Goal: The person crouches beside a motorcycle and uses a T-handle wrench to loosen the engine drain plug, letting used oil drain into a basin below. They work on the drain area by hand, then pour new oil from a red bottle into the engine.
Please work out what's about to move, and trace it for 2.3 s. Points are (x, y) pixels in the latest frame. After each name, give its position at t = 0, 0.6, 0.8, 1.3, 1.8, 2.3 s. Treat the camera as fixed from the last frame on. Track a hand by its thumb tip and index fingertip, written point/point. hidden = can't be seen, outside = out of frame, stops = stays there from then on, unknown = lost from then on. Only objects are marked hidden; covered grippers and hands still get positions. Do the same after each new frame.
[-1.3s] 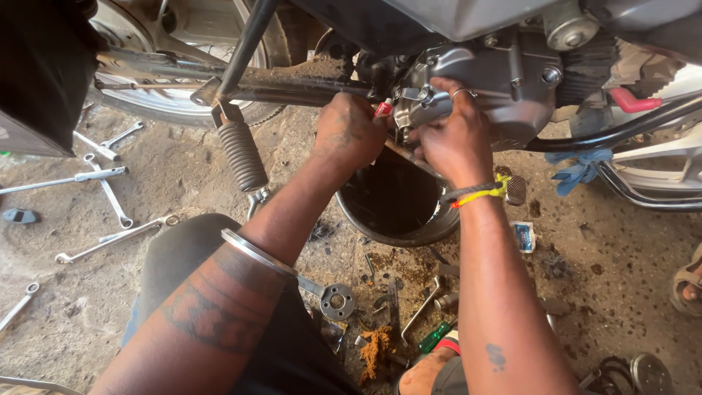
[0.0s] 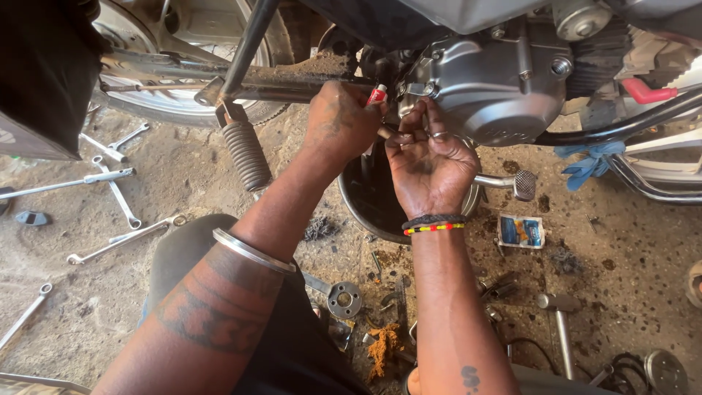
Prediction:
right hand: (439, 138)/(427, 98) (431, 152)/(434, 103) (413, 148)/(441, 86) (396, 162)/(438, 104) (422, 150)/(454, 80) (407, 161)/(464, 113)

